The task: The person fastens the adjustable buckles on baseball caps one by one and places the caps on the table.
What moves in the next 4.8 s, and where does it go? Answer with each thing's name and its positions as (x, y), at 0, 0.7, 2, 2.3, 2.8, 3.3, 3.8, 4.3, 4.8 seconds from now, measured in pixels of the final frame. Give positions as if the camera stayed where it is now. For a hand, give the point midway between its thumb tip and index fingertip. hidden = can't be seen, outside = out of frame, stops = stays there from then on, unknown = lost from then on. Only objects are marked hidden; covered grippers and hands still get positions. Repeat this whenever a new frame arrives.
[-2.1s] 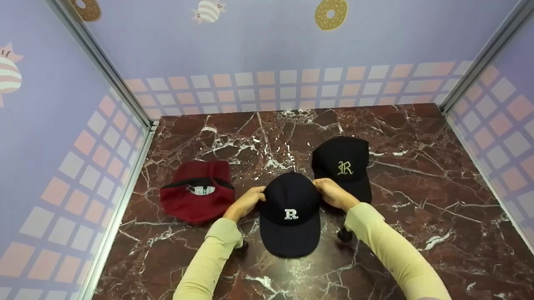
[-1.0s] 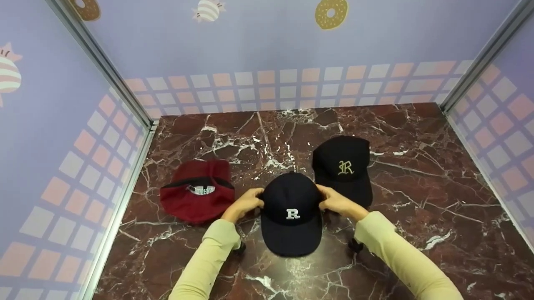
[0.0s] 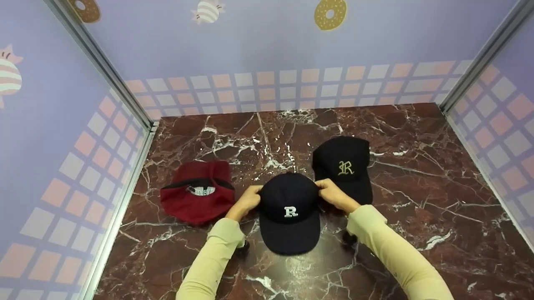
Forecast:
navy cap with white R: (290, 212) (288, 211) (288, 197) (289, 190) (289, 178) (289, 169) (289, 163) stops
left hand: (262, 192) (253, 185) (265, 187) (266, 182) (269, 173) (271, 168) (274, 166) (274, 164) (271, 158)
right hand: (312, 191) (315, 171) (316, 170) (316, 165) unknown

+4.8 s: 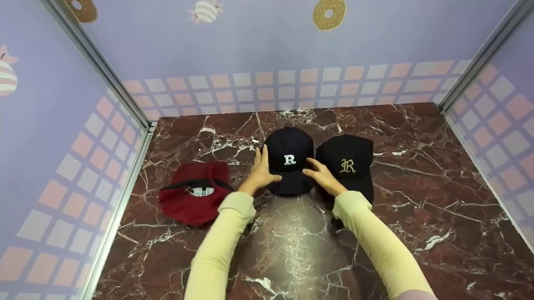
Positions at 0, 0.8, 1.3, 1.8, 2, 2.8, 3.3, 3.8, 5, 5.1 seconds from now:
navy cap with white R: (289, 161) (308, 151) stops
red Colorado cap: (196, 194) (196, 194) (202, 194) (199, 193) (203, 194) (226, 199) (240, 201) (251, 200) (274, 193) (273, 193)
left hand: (270, 158) (214, 157) (176, 170) (171, 180) (173, 182) (200, 185) (217, 187) (228, 188) (249, 177) (248, 173)
right hand: (302, 161) (304, 174) (308, 177) (311, 178) (312, 178) (311, 177) (312, 177) (312, 177) (293, 180) (292, 183)

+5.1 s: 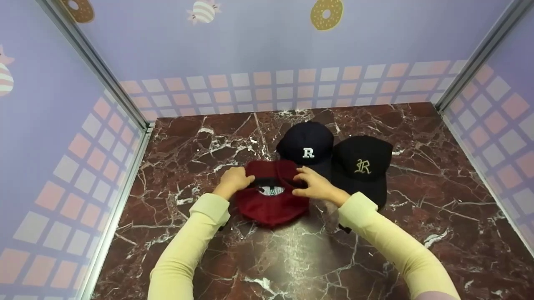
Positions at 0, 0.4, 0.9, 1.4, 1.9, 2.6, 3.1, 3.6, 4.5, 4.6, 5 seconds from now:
red Colorado cap: (272, 193) (272, 194) (271, 195) (273, 195) (275, 196) (278, 196) (280, 199) stops
left hand: (247, 173) (252, 186) (249, 189) (248, 180) (248, 181) (250, 185) (256, 187) (254, 187) (255, 187) (256, 187) (260, 187)
right hand: (291, 183) (290, 191) (290, 191) (302, 190) (310, 187) (307, 176) (278, 180) (286, 204) (280, 178) (281, 169) (281, 168)

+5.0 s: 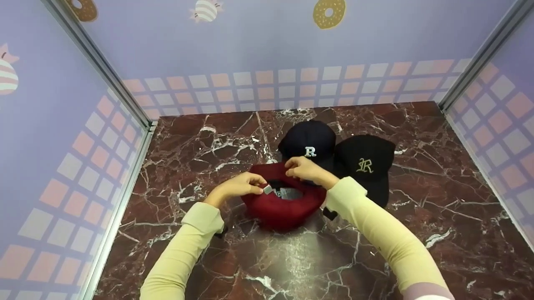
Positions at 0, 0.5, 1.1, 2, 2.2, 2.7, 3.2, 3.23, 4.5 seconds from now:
right hand: (283, 167) (284, 177) (289, 166) (293, 176) (293, 181) (288, 189) (287, 189) (287, 190) (282, 189)

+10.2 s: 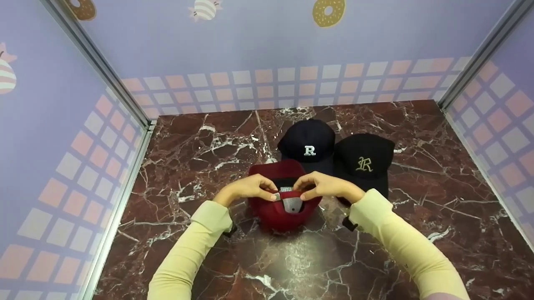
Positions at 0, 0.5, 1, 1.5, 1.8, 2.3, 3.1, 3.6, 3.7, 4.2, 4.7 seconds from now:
red Colorado cap: (284, 199) (283, 198) (283, 197) (283, 198) (283, 198) (285, 198) (286, 177) (287, 187) (287, 191) (287, 201) (287, 201)
left hand: (273, 193) (269, 182) (251, 188) (251, 195) (249, 196) (251, 191) (256, 171) (254, 163) (255, 165) (261, 173) (259, 172)
right hand: (294, 191) (298, 186) (311, 186) (311, 186) (315, 187) (309, 181) (316, 164) (314, 158) (313, 158) (315, 166) (315, 166)

